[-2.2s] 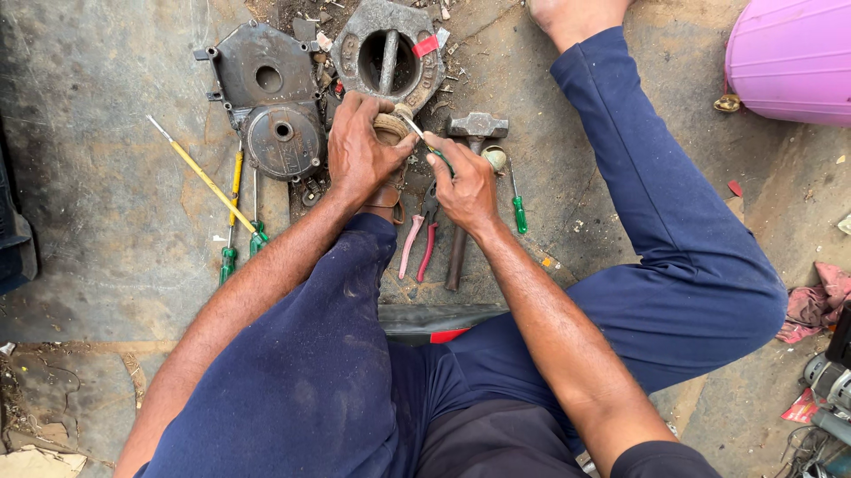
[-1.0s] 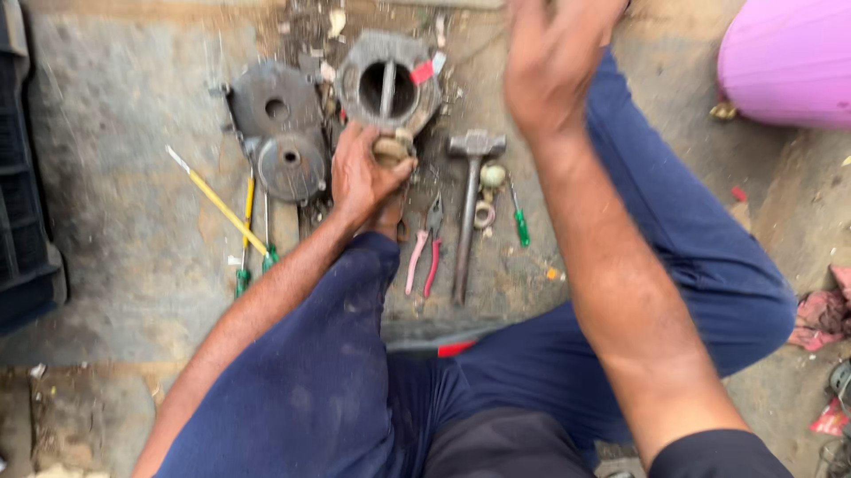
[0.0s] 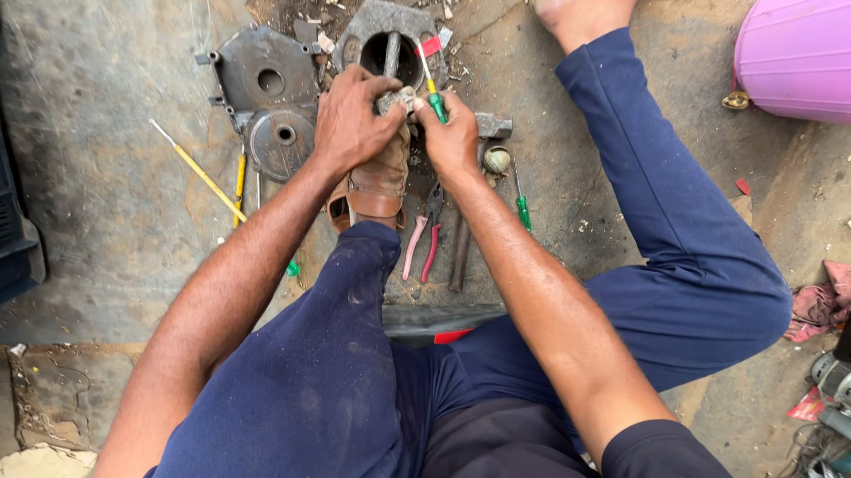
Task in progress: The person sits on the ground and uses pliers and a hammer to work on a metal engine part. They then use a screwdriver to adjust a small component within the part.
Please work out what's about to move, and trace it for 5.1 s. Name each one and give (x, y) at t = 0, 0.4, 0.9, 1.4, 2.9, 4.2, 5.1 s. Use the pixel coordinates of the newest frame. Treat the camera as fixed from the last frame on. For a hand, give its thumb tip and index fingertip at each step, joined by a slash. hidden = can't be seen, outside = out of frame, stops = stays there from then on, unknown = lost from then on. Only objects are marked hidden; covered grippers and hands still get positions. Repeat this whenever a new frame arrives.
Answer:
small green-handled screwdriver with yellow sleeve: (432, 88) (441, 141) (436, 144) (440, 147) (425, 118) (431, 121) (458, 126)
small pale metal component: (398, 102) (400, 108) (402, 107) (405, 111) (399, 88) (399, 87) (387, 57)
left hand: (398, 107)/(393, 85) (391, 103)/(397, 96) (409, 138)/(395, 95) (409, 145)/(394, 99) (381, 89)/(379, 74) (384, 86)/(381, 74) (390, 67)/(387, 52)
right hand: (419, 101)/(424, 106) (442, 147)/(448, 130) (440, 160)/(444, 142) (439, 159)/(442, 143) (421, 134)/(426, 118) (428, 130)/(432, 119) (457, 137)/(458, 125)

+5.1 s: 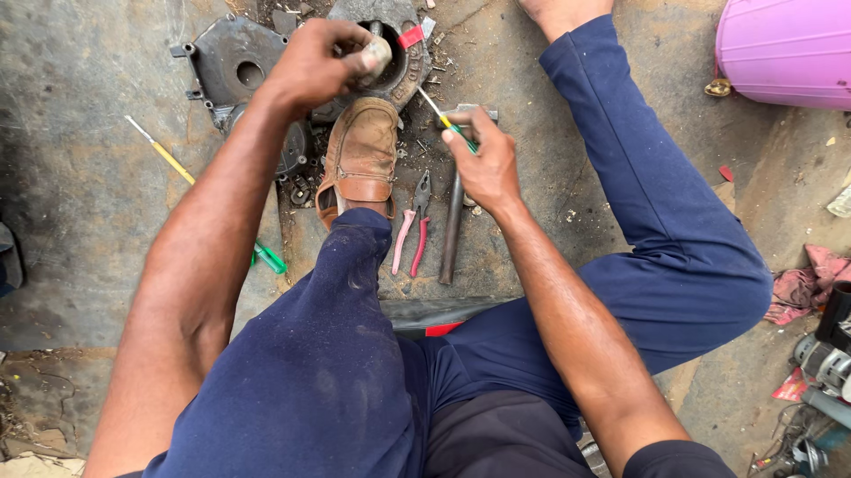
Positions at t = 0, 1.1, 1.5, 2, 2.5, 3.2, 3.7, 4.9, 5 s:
small green-handled screwdriver with yellow sleeve: (447, 123) (452, 147) (449, 165) (450, 197) (449, 189) (447, 202) stops
small pale metal component: (374, 56) (353, 62) (369, 61) (374, 67) (400, 91) (395, 107) stops
pink-handled pliers: (414, 222) (414, 222) (414, 222) (414, 222) (414, 222) (414, 222) (414, 222) (386, 173) (377, 173)
left hand: (378, 67)/(374, 51) (327, 54)/(364, 43) (376, 79)/(369, 40) (380, 85)/(378, 48) (396, 108)/(393, 70) (420, 216)/(413, 197) (389, 306)/(389, 298) (391, 215)/(393, 213) (381, 213)/(385, 210)
right hand: (447, 135)/(448, 122) (453, 161)/(456, 146) (452, 181)/(458, 165) (446, 200)/(460, 185) (445, 208)/(452, 192) (494, 181)/(505, 175) (449, 206)/(439, 190) (407, 174)/(409, 149) (414, 142)/(414, 104)

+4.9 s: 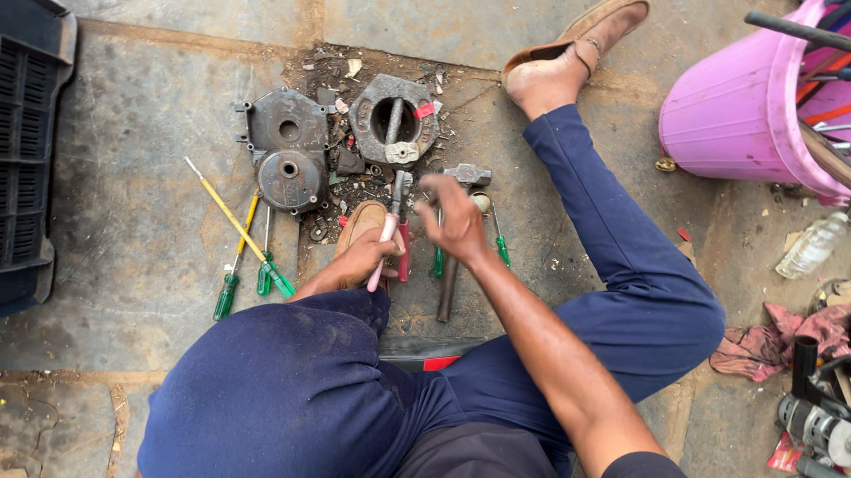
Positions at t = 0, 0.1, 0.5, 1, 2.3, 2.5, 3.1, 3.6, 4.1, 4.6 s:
small pale metal component: (402, 153) (402, 153) (399, 154) (392, 155) (373, 157) (332, 144) (362, 142) (352, 136) (360, 137) (355, 133)
pink-handled pliers: (392, 227) (384, 227) (379, 227) (381, 218) (356, 203) (325, 198) (346, 192) (339, 189) (345, 188) (339, 181)
metal hammer: (457, 230) (457, 230) (457, 230) (457, 230) (457, 230) (457, 230) (457, 230) (464, 230) (478, 229) (431, 159)
dark grey engine cover: (289, 149) (289, 149) (289, 149) (289, 149) (289, 149) (281, 152) (253, 131) stops
amber-shaft screwdriver with green handle: (239, 255) (239, 255) (239, 255) (239, 255) (239, 255) (241, 260) (199, 249) stops
left hand: (399, 251)/(400, 250) (390, 248)/(393, 247) (389, 241)/(389, 245) (388, 238)/(382, 232) (362, 227)/(335, 196) (340, 215)/(313, 190) (348, 215)/(341, 199) (344, 210)/(339, 200) (345, 209)/(336, 194) (338, 201)/(333, 185)
right hand: (417, 206)/(420, 184) (422, 184)/(424, 155) (408, 169)/(404, 141) (399, 170)/(398, 140) (434, 231)/(441, 211) (432, 232)/(440, 212) (450, 230)/(464, 215) (452, 233)/(477, 228) (463, 224)/(465, 221) (425, 179)/(447, 128)

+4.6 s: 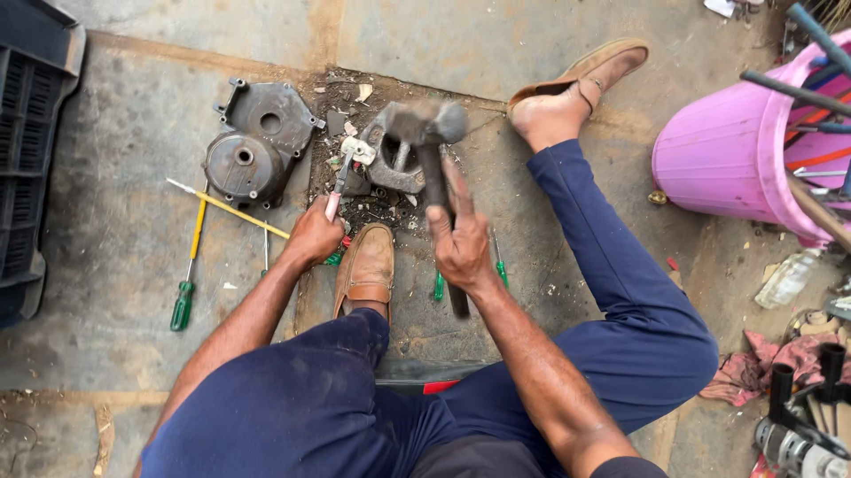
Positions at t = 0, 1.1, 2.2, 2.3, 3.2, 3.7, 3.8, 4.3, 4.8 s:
small pale metal component: (358, 150) (356, 145) (359, 154) (361, 159) (369, 158) (367, 157) (367, 169) (350, 141) (361, 169)
pink-handled pliers: (336, 195) (337, 194) (343, 201) (345, 205) (352, 202) (349, 201) (351, 213) (337, 188) (347, 218)
metal hammer: (437, 189) (431, 196) (409, 215) (414, 217) (407, 210) (404, 207) (417, 224) (428, 216) (437, 237)
left hand: (337, 217)/(332, 201) (342, 218)/(331, 205) (348, 229)/(345, 219) (352, 227)/(347, 219) (356, 218)/(353, 213) (352, 222)/(349, 215) (354, 230)/(350, 223) (352, 221)/(339, 214) (356, 225)/(345, 219)
right hand: (432, 210)/(458, 162) (432, 194)/(438, 157) (404, 211)/(413, 178) (409, 210)/(420, 176) (412, 218)/(418, 178) (408, 219)/(412, 179) (411, 221)/(413, 184) (432, 233)/(440, 202) (429, 235)/(439, 208)

